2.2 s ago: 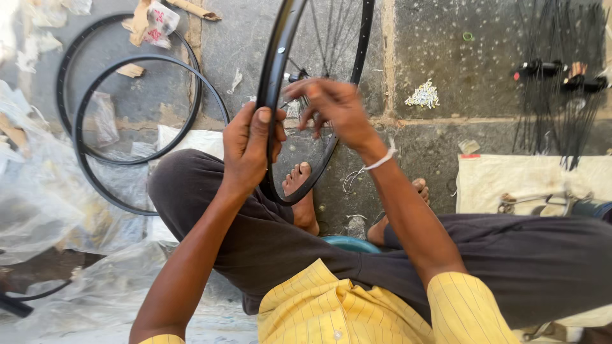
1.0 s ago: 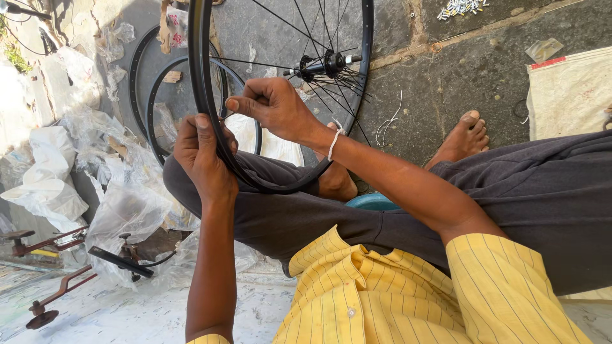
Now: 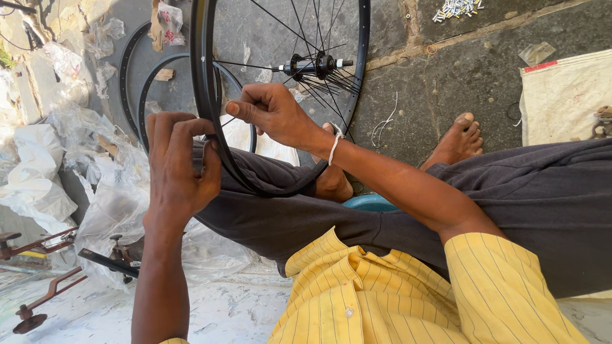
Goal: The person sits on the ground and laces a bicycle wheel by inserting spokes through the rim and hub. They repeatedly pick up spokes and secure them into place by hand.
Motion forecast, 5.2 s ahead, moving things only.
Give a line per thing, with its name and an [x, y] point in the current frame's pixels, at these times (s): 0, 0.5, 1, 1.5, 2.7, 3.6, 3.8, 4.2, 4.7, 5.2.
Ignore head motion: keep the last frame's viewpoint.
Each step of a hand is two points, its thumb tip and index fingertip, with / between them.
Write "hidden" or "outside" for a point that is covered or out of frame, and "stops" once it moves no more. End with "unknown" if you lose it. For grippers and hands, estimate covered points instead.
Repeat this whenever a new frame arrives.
partly laced black bicycle wheel: [285, 75] [282, 73] [279, 70] [278, 47] [272, 31] [264, 50] [271, 65] [274, 70] [284, 70] [284, 71]
left hand: [209, 144]/[207, 131] [210, 146]/[205, 129] [209, 113]/[204, 110] [216, 123]/[245, 129] [225, 124]/[256, 129] [219, 125]/[248, 134] [213, 129]/[249, 124] [204, 138]/[198, 126] [206, 135]/[200, 127] [206, 139]/[202, 129]
right hand: [232, 110]/[249, 123] [233, 108]/[250, 123] [230, 100]/[246, 116] outside outside [320, 5]/[319, 14] [250, 105]/[260, 118] [241, 103]/[263, 117] [237, 103]/[264, 115] [235, 108]/[261, 119]

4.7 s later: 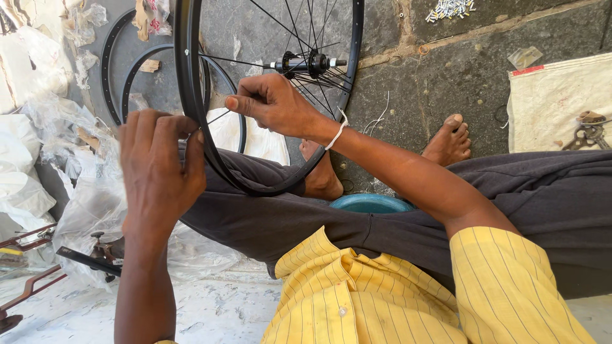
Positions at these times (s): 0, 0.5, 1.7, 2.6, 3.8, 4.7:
partly laced black bicycle wheel: [275, 72] [275, 72] [271, 74] [278, 35] [261, 42] [248, 15]
left hand: [195, 137]/[189, 129] [196, 141]/[192, 132] [196, 141]/[189, 130] [288, 93]/[262, 73] [272, 95]/[256, 59] [276, 123]/[251, 102]
right hand: [227, 104]/[255, 115] [226, 108]/[252, 119] [223, 110]/[252, 118] [319, 59]/[327, 49] [310, 57]/[312, 45] outside

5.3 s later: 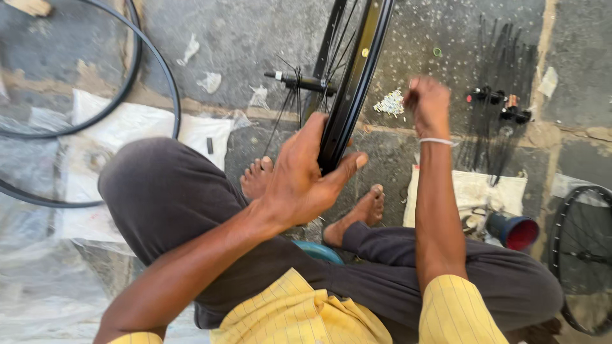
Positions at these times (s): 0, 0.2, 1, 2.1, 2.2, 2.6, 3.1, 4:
partly laced black bicycle wheel: [339, 81] [334, 94] [315, 98] [328, 134] [330, 132] [330, 129] [327, 129] [338, 138]
left hand: [364, 157]/[337, 142] [368, 159]/[340, 144] [366, 164]/[351, 137] [263, 184]/[269, 177] [269, 186]/[282, 170] [262, 181]/[259, 170] [262, 171]/[264, 155] [281, 174]/[275, 136]
right hand: [414, 80]/[411, 84] [410, 99]/[403, 88] [350, 152]/[342, 125] [291, 150]/[285, 169] [289, 150]/[280, 167] [287, 151]/[274, 166] [290, 159]/[270, 171] [289, 179]/[266, 169]

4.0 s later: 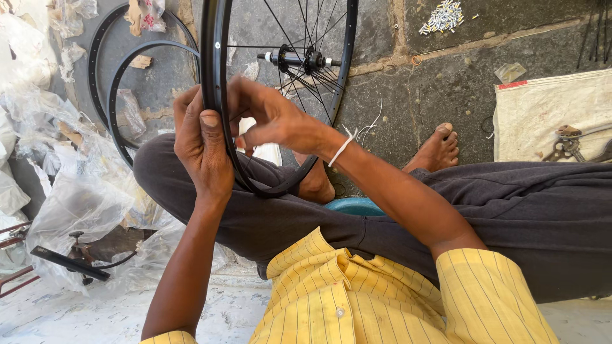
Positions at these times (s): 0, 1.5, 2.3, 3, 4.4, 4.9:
partly laced black bicycle wheel: [282, 72] [295, 59] [297, 57] [299, 53] hidden hidden
left hand: [210, 118]/[218, 88] outside/[242, 4] [287, 72]/[285, 74] [291, 56]/[291, 62] [261, 15]/outside outside/[277, 6]
right hand: [236, 123]/[227, 120] outside unknown

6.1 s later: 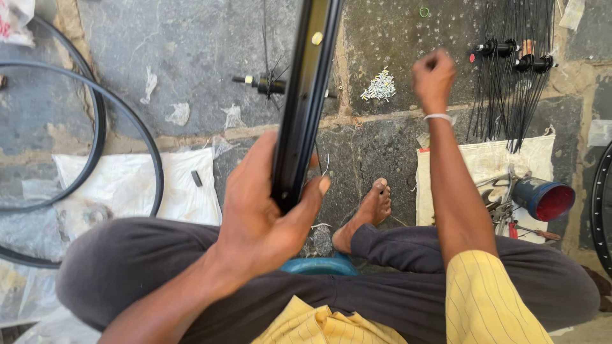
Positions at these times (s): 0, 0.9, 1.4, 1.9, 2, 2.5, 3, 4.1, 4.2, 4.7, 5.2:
partly laced black bicycle wheel: [298, 91] [311, 145] [324, 151] [277, 118] [275, 117] [278, 113] [287, 133] [290, 156] [288, 155] [289, 154] [298, 153]
left hand: [322, 180]/[302, 146] [346, 192]/[337, 129] [347, 195]/[332, 148] [209, 243]/[225, 219] [212, 248]/[225, 223] [225, 248]/[236, 232] [232, 223]/[243, 214] [192, 202]/[211, 206] [190, 202]/[209, 204] [200, 205]/[211, 208] [214, 230]/[226, 226]
right hand: [420, 62]/[422, 63] [348, 172]/[328, 148] [350, 150]/[343, 130] [318, 92]/[322, 85] [309, 92]/[311, 86] [307, 88]/[309, 84] [300, 185]/[284, 178] [257, 169]/[252, 183] [256, 169]/[252, 183] [255, 169]/[253, 184] [262, 173]/[255, 188]

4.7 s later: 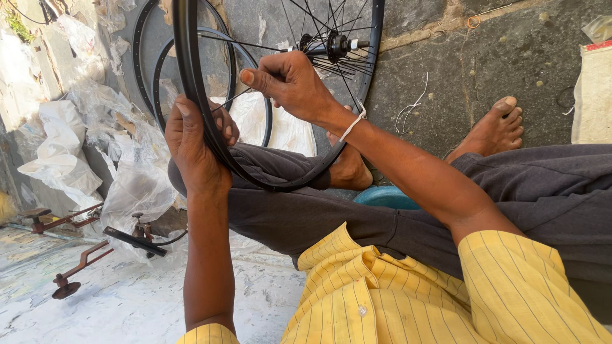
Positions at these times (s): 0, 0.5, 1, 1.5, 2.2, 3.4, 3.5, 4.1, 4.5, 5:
partly laced black bicycle wheel: [285, 59] [289, 56] [291, 54] [293, 51] [294, 45] [281, 43] [268, 43] [275, 36] [257, 33] [257, 34]
left hand: [180, 103]/[209, 111] [200, 125]/[197, 119] [206, 121]/[202, 116] [198, 102]/[181, 90] [209, 115]/[219, 108] [198, 118]/[211, 92] [207, 132]/[221, 107] [287, 94]/[254, 49] [279, 92]/[246, 56] [276, 93]/[247, 52]
right hand: [248, 78]/[272, 97] [249, 79]/[270, 100] [254, 78]/[274, 99] [256, 78]/[275, 99] [257, 77]/[274, 97] [256, 67]/[268, 64] [257, 70]/[270, 55] [322, 57]/[327, 37] [344, 14]/outside [344, 17]/[349, 8]

